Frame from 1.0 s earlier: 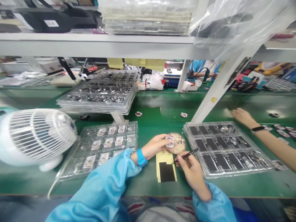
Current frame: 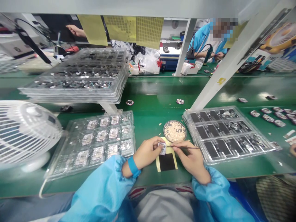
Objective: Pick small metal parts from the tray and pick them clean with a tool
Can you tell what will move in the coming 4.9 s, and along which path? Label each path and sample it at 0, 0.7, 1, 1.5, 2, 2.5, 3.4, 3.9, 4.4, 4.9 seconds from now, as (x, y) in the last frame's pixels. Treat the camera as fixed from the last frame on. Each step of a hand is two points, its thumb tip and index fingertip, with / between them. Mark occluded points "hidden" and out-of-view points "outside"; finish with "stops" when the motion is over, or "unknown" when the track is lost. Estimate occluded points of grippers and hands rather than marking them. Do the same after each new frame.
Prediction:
black tweezers: (184, 147) (184, 148) (181, 147) (228, 153) (222, 140) (218, 130) (182, 140) stops
purple smartwatch case: (162, 149) (162, 149) (163, 149) (163, 147) (162, 150) (163, 153) (164, 144) (166, 144) stops
small watch display panel: hidden hidden hidden hidden (233, 112) (211, 127) (166, 145) stops
left hand: (163, 146)/(165, 144) (163, 147)/(166, 143) (164, 144)/(168, 143) (163, 148)/(165, 141) (166, 146)/(164, 144) (168, 146)/(166, 147) (164, 150)/(166, 138) (166, 150)/(168, 139) (168, 150)/(169, 139) (169, 151)/(169, 139)
right hand: (175, 148)/(175, 146) (175, 148)/(174, 148) (173, 148)/(173, 148) (229, 145)/(216, 150) (225, 115)/(231, 115) (206, 130)/(207, 128) (170, 147)/(171, 150) (171, 145)/(171, 151) (170, 145)/(173, 147) (170, 145)/(172, 142)

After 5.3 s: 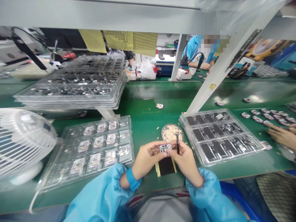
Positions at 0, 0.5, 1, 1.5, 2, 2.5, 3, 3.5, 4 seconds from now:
black tweezers: (178, 144) (177, 145) (177, 143) (172, 151) (181, 139) (179, 147) (177, 148) (184, 150) (180, 153)
purple smartwatch case: (165, 148) (166, 151) (164, 155) (161, 155) (143, 111) (136, 110) (123, 109) stops
purple smartwatch case: (160, 105) (160, 105) (160, 105) (160, 105) (160, 105) (153, 106) (158, 154) stops
small watch display panel: (165, 149) (167, 150) (164, 150) (161, 150) (142, 111) hidden hidden hidden hidden
left hand: (168, 155)/(167, 144) (167, 152)/(168, 145) (163, 151)/(167, 149) (162, 151)/(165, 151) (142, 112)/(143, 109) (158, 108)/(153, 106) (156, 161)/(162, 148) (160, 152)/(162, 149) (159, 153)/(163, 148)
right hand: (167, 149)/(169, 146) (165, 149)/(168, 150) (167, 148)/(169, 145) (167, 152)/(165, 151) (178, 139)/(175, 139) (174, 147)/(173, 148) (170, 152)/(170, 151) (176, 151)/(175, 150) (171, 153)/(169, 153)

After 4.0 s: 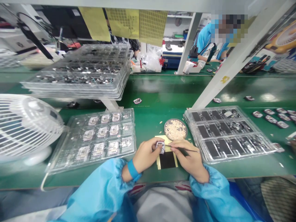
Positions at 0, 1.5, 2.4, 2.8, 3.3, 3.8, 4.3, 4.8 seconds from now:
black tweezers: (182, 148) hidden (175, 146) (174, 144) (175, 142) (176, 135) (183, 150) (180, 147)
small watch display panel: hidden (231, 112) (163, 148) (163, 147) (163, 147) (161, 145) (161, 146) (161, 148)
left hand: (160, 146)/(165, 142) (164, 148)/(161, 146) (160, 149)/(164, 140) (162, 152)/(165, 139) (165, 150)/(167, 141) (163, 145)/(162, 139) stops
right hand: (173, 148)/(171, 147) (226, 113)/(232, 111) (165, 151)/(168, 143) (165, 147)/(174, 146) (166, 146)/(174, 147) (172, 140)/(172, 144) (170, 152)/(170, 150) (169, 149)/(169, 147)

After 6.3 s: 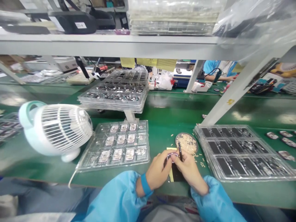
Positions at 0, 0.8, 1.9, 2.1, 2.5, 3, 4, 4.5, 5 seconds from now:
black tweezers: (180, 151) (185, 156) (204, 160) (208, 169) (206, 163) (191, 155) (191, 157) (192, 159) (197, 165)
purple smartwatch case: (172, 156) (172, 157) (163, 118) (159, 115) (152, 111) stops
purple smartwatch case: (204, 116) (204, 116) (204, 116) (204, 116) (204, 116) (179, 141) (172, 154) stops
small watch display panel: (172, 157) (172, 158) (165, 118) hidden hidden hidden hidden hidden hidden
left hand: (172, 159)/(177, 151) (173, 160)/(177, 154) (164, 118)/(166, 115) (173, 112)/(172, 108) (203, 119)/(201, 115) (177, 140)/(177, 138) (172, 156)/(177, 153) (172, 154)/(177, 152) (173, 152)/(177, 151)
right hand: (171, 155)/(172, 157) (176, 158)/(175, 157) (199, 161)/(194, 163) (201, 169)/(195, 170) (199, 163)/(195, 165) (186, 158)/(185, 157) (183, 157)/(180, 155) (184, 161)/(182, 158) (185, 162)/(186, 160)

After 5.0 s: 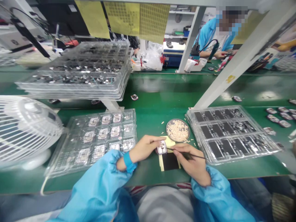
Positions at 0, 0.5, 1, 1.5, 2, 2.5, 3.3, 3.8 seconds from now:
black tweezers: (187, 154) (227, 151) (246, 109) (229, 134) (181, 144) (181, 141) (183, 140) (178, 139)
purple smartwatch case: (161, 147) (171, 148) (166, 149) (164, 149) (166, 145) (167, 144) stops
small watch display panel: hidden hidden hidden (215, 132) (168, 148) (167, 145) stops
left hand: (162, 143)/(167, 140) (168, 148)/(167, 141) (169, 146)/(167, 144) (166, 142)/(170, 142) (166, 152)/(170, 138) (167, 152)/(170, 138) (169, 150)/(170, 138) (170, 150)/(171, 138)
right hand: (175, 152)/(175, 151) (222, 144)/(213, 145) (237, 114)/(242, 112) (217, 132)/(222, 133) (171, 149)/(173, 154) (172, 145)/(172, 149) (170, 144)/(173, 143) (169, 145)/(172, 140)

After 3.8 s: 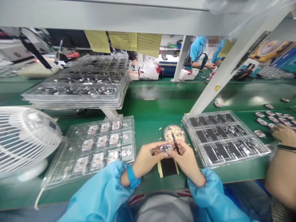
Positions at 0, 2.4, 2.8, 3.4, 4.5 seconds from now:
black tweezers: (176, 144) hidden hidden (182, 149) (176, 150)

